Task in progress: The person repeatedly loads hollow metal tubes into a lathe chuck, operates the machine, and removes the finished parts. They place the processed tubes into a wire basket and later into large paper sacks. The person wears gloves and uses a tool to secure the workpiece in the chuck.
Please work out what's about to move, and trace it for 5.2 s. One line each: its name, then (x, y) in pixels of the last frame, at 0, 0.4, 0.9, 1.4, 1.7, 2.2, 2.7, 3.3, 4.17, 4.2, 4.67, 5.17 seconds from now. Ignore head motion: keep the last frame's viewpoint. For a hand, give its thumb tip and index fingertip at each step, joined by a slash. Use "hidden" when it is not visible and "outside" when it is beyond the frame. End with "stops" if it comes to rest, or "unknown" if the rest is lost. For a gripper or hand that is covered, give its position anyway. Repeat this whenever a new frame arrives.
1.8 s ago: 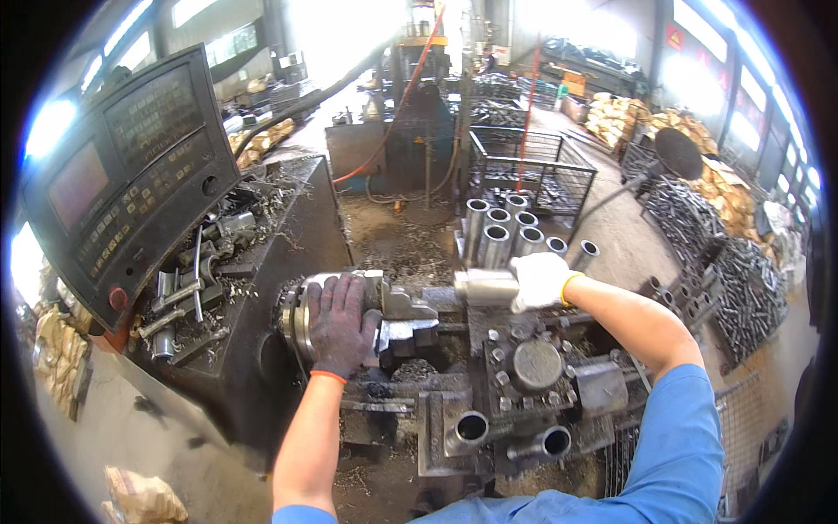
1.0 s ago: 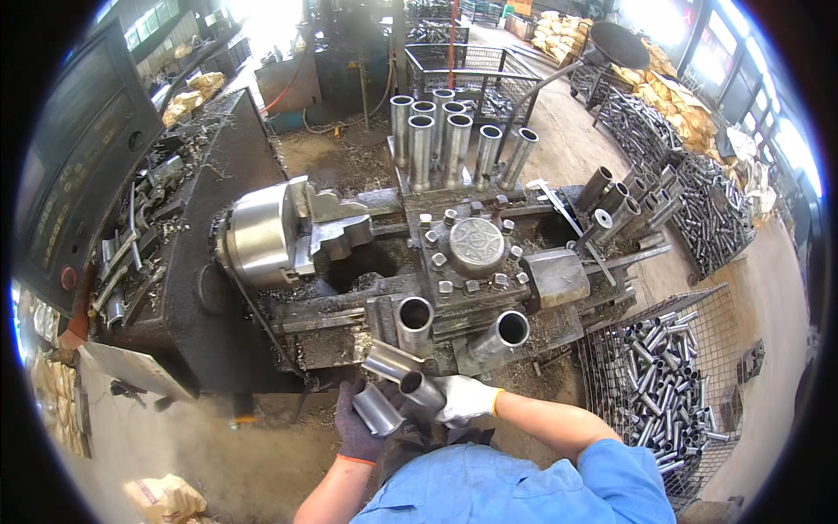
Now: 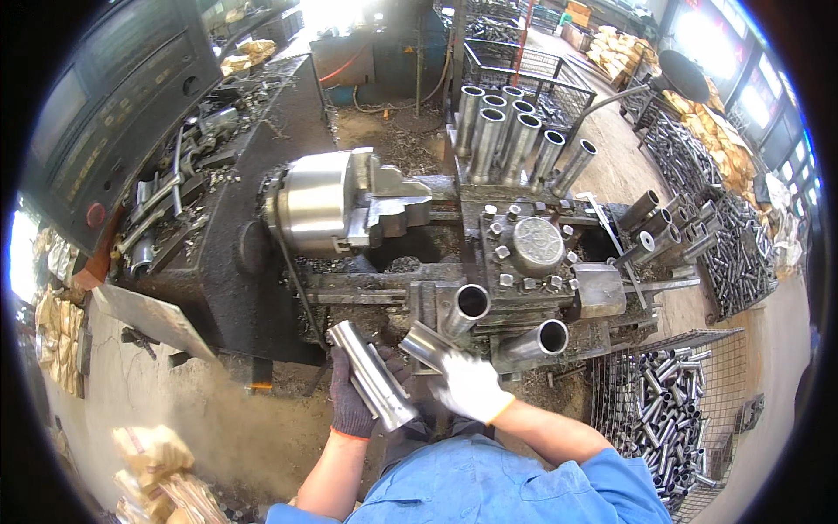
hollow steel tube: (372, 375) (363, 347) (450, 174) (439, 213) (438, 213) (424, 210) (441, 201) (441, 201) hidden hidden hidden hidden
hollow steel tube: (534, 345) (534, 345) (534, 345) (534, 345) (534, 345) (534, 345) (534, 345) (534, 345) outside outside hidden hidden
curved metal half sleeve: (428, 347) (385, 342) (456, 175) (444, 212) (439, 212) hidden hidden hidden hidden hidden hidden hidden
curved metal half sleeve: (365, 390) (353, 357) (459, 186) (444, 224) (440, 222) hidden hidden hidden hidden hidden hidden hidden
left hand: (332, 352)/(370, 346) (316, 333)/(344, 316) (348, 332)/(349, 314) (279, 403)/(281, 398) (261, 402)/(265, 400) (240, 404)/(258, 410) (192, 362)/(165, 352) (270, 320)/(249, 291) outside outside outside outside
right hand: (437, 383)/(443, 362) (391, 384)/(408, 345) (495, 184)/(480, 151) (469, 233)/(461, 209) (459, 233)/(448, 205) (433, 227)/(418, 191) (595, 262)/(594, 239) (571, 360)/(571, 341) outside outside outside unknown

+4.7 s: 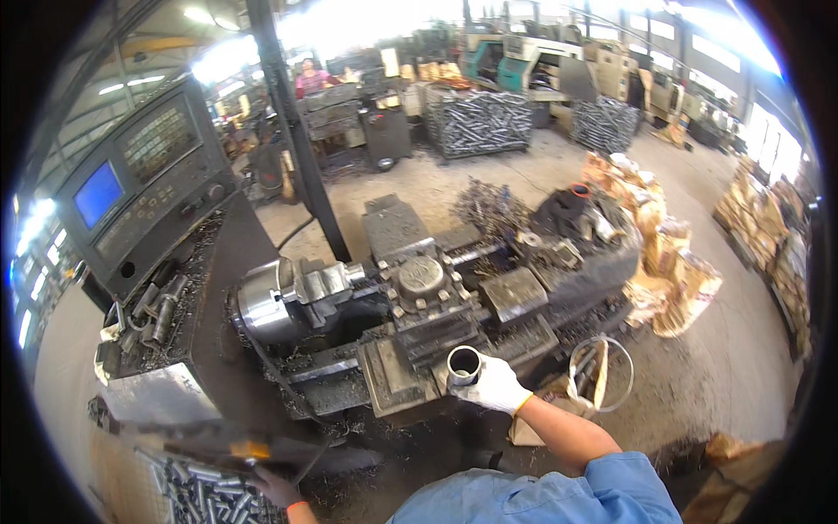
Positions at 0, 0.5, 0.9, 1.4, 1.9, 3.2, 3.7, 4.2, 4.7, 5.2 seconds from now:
hollow steel tube: (463, 367) (462, 354) (462, 354) (462, 354) (462, 354) (462, 354) (423, 400) (340, 397) (341, 248) (355, 281)
hollow steel tube: (354, 274) (354, 274) (354, 274) (357, 276) (361, 244) (587, 363) hidden hidden hidden hidden
curved metal half sleeve: hidden hidden hidden hidden (384, 239) (395, 389) (395, 389) (371, 369) (354, 248) hidden
curved metal half sleeve: hidden hidden hidden hidden (385, 248) (370, 423) (393, 430) (333, 409) (358, 258) hidden
left hand: (260, 466)/(257, 469) (285, 439)/(278, 436) (287, 315)/(264, 278) (290, 294)/(261, 267) (297, 282)/(268, 261) (346, 397)/(372, 392) (373, 396)/(398, 398) (309, 373)/(332, 368) (301, 363)/(300, 345) (266, 490)/(281, 485)
right hand: (453, 394)/(458, 366) (426, 259)/(414, 241) (404, 245)/(409, 243) (383, 295)/(387, 289) (404, 250)/(398, 227) (601, 367)/(608, 369) (420, 404)/(412, 383) (374, 380)/(382, 360) (377, 261)/(358, 235) (379, 294)/(372, 277)

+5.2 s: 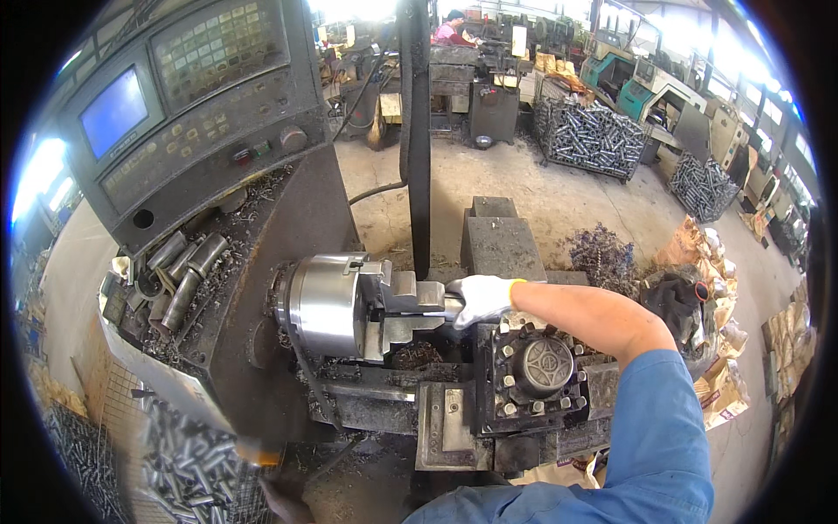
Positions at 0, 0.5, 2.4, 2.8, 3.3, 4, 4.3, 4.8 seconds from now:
left hand: (258, 475)/(276, 475) (259, 460)/(267, 457) unknown
right hand: (468, 331)/(463, 300) (466, 308)/(459, 265) outside outside unknown

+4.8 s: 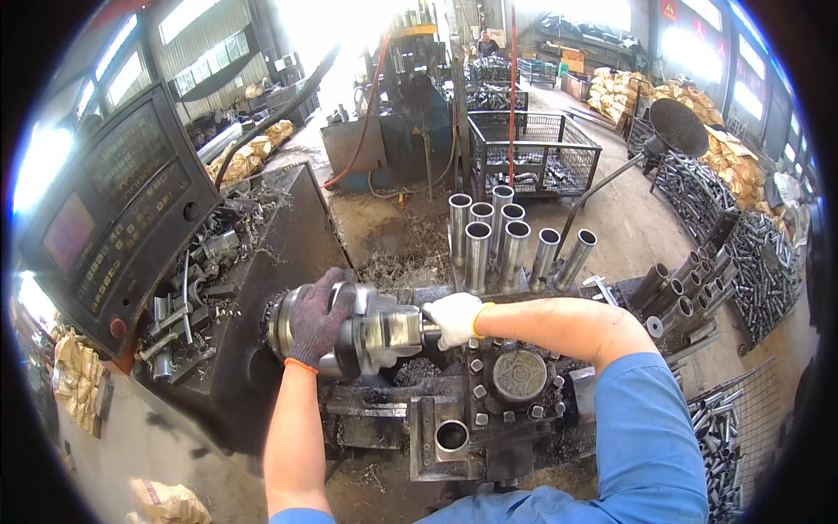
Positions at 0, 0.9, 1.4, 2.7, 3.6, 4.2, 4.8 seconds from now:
hollow steel tube: (429, 326) (436, 326) (444, 362) (521, 462) stops
hollow steel tube: (452, 439) (452, 439) (452, 439) (449, 434) (368, 454) (404, 436) (441, 323)
curved metal half sleeve: hidden (436, 322) (464, 346) (435, 472) (437, 444) (413, 438) (443, 318)
curved metal half sleeve: hidden (437, 336) (454, 368) (420, 427) (357, 457) (397, 445) (443, 333)
left hand: (350, 298)/(336, 272) (340, 320)/(319, 292) (371, 375)/(345, 323) (448, 451)/(432, 396) (333, 417)/(363, 416) (355, 429)/(394, 408) (345, 451)/(353, 444)
right hand: (443, 345)/(434, 315) (455, 347)/(457, 325) (477, 410)/(489, 361) (473, 512)/(475, 499) (443, 467)/(451, 452) (391, 479)/(412, 433) (468, 342)/(461, 315)

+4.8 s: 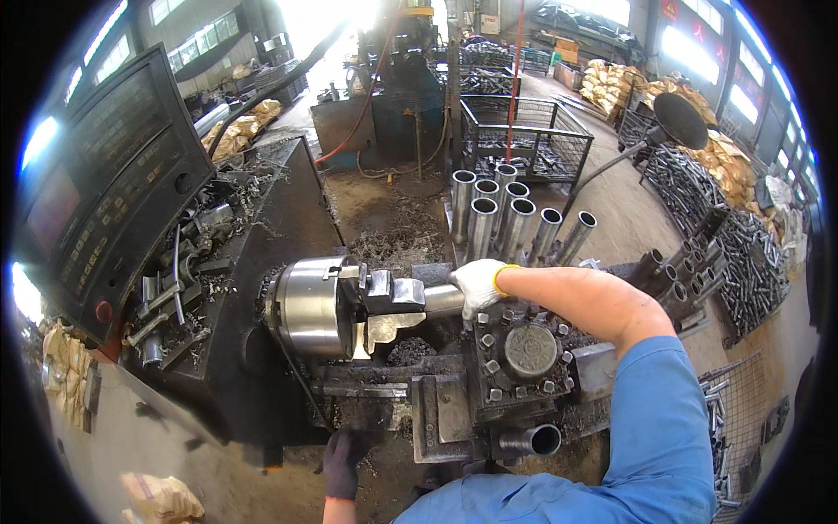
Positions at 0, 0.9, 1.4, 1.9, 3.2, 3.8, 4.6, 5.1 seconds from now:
hollow steel tube: (529, 441) (529, 441) (529, 441) (529, 441) outside hidden hidden hidden
hollow steel tube: (443, 300) (420, 299) (424, 297) (438, 304) (438, 304) hidden hidden hidden
left hand: (344, 435)/(351, 427) (254, 475)/(276, 478) (253, 469)/(269, 478) (241, 465)/(226, 463) outside unknown
right hand: (470, 320)/(462, 293) (446, 327)/(446, 308) (435, 327)/(449, 310) (510, 316)/(507, 274) outside/(417, 515) unknown

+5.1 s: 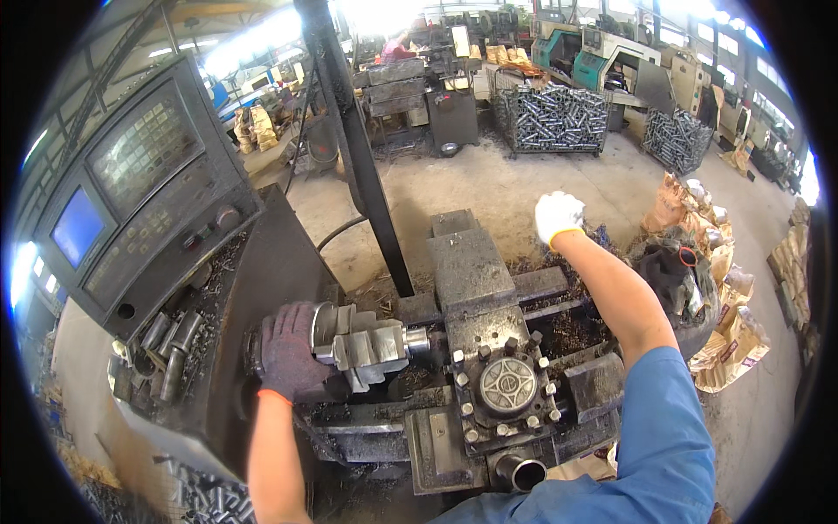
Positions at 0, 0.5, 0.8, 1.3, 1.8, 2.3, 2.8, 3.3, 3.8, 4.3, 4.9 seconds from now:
hollow steel tube: (521, 472) (521, 472) (521, 472) (521, 472) (521, 472) (521, 472) (521, 472) (433, 511) (376, 440) (437, 322) (435, 332)
hollow steel tube: (416, 341) (416, 341) (418, 341) (438, 318) (417, 477) (600, 484) (648, 438) hidden hidden hidden hidden
curved metal half sleeve: hidden hidden hidden (461, 299) (435, 470) (437, 458) (437, 458) (437, 458) (385, 438) (446, 314) hidden
curved metal half sleeve: hidden hidden hidden (464, 316) (426, 481) (383, 482) (407, 492) (406, 509) (375, 446) (449, 327) hidden
left hand: (331, 366)/(302, 307) (327, 350)/(299, 312) (327, 348)/(298, 311) (332, 342)/(303, 306) (418, 458)/(430, 447) (375, 466)/(387, 454) (393, 477)/(412, 464) (394, 480)/(422, 476) (346, 437)/(361, 411) (328, 491)/(336, 479) (270, 510)/(284, 508)
right hand: (531, 228)/(536, 223) (489, 272)/(496, 259) (439, 354)/(440, 342) (488, 323)/(482, 290) (430, 503)/(449, 488) (590, 506)/(594, 512) (629, 449)/(636, 439) (445, 497)/(438, 466) (382, 469)/(397, 426) (473, 325)/(461, 302) (454, 350)/(460, 328)

